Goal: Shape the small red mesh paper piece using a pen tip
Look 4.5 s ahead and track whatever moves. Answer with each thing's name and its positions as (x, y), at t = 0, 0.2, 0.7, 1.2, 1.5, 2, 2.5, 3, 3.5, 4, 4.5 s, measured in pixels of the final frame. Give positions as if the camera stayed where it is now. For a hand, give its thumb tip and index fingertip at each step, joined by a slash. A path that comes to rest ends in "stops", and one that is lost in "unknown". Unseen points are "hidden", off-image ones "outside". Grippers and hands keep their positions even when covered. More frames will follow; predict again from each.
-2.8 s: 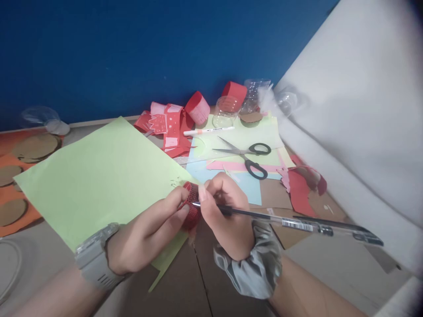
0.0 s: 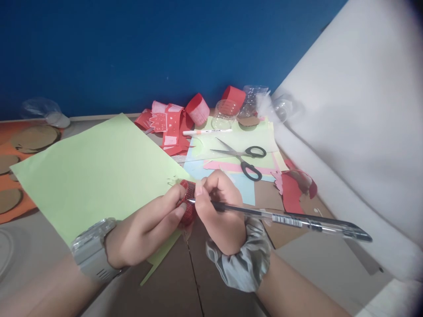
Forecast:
clear black pen: (278, 218) (276, 217) (276, 217) (278, 218) (278, 216) (277, 215) (277, 212) (275, 210) stops

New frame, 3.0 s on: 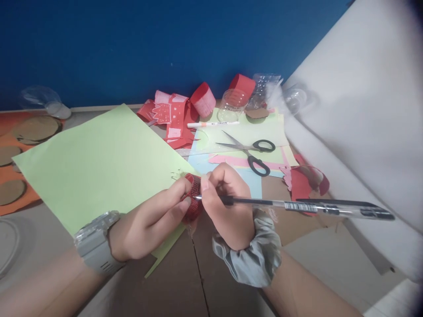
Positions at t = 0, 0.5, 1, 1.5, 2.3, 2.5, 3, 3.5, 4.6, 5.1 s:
clear black pen: (291, 206) (290, 206) (289, 206) (289, 209) (281, 206) (286, 205) (294, 206) (293, 210) (279, 211) (290, 212)
small red mesh-patterned paper piece: (194, 196) (194, 198) (193, 197) (193, 197) (192, 198) (188, 198) (191, 194) (192, 197) (184, 197) (192, 195)
left hand: (192, 196)/(191, 217) (191, 198)/(193, 216) (192, 195)/(194, 216) (192, 195)/(194, 215) (188, 196)/(193, 216) (187, 195)/(191, 215) (187, 193)/(193, 209) (189, 193)/(194, 216) (188, 195)/(193, 208) (188, 192)/(193, 213)

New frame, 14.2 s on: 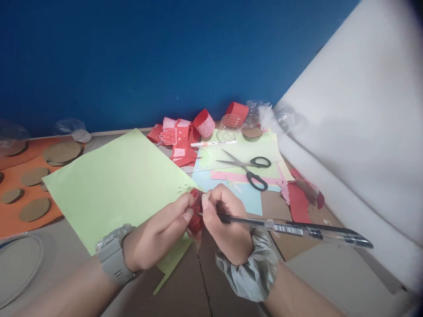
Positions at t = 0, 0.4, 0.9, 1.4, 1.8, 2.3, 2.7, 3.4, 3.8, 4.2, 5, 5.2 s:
clear black pen: (282, 228) (282, 227) (281, 227) (281, 228) (298, 229) (297, 226) (294, 224) (290, 230) (288, 229) stops
left hand: (195, 208)/(198, 228) (194, 208)/(198, 227) (194, 209)/(198, 227) (195, 209)/(198, 228) (198, 207)/(205, 227) (202, 206)/(203, 225) (199, 207)/(200, 228) (196, 214)/(197, 228) stops
right hand: (203, 198)/(214, 213) (202, 199)/(214, 214) (201, 199)/(213, 215) (202, 197)/(213, 214) (211, 196)/(220, 215) (217, 192)/(225, 212) (214, 194)/(222, 213) (209, 197)/(217, 215) stops

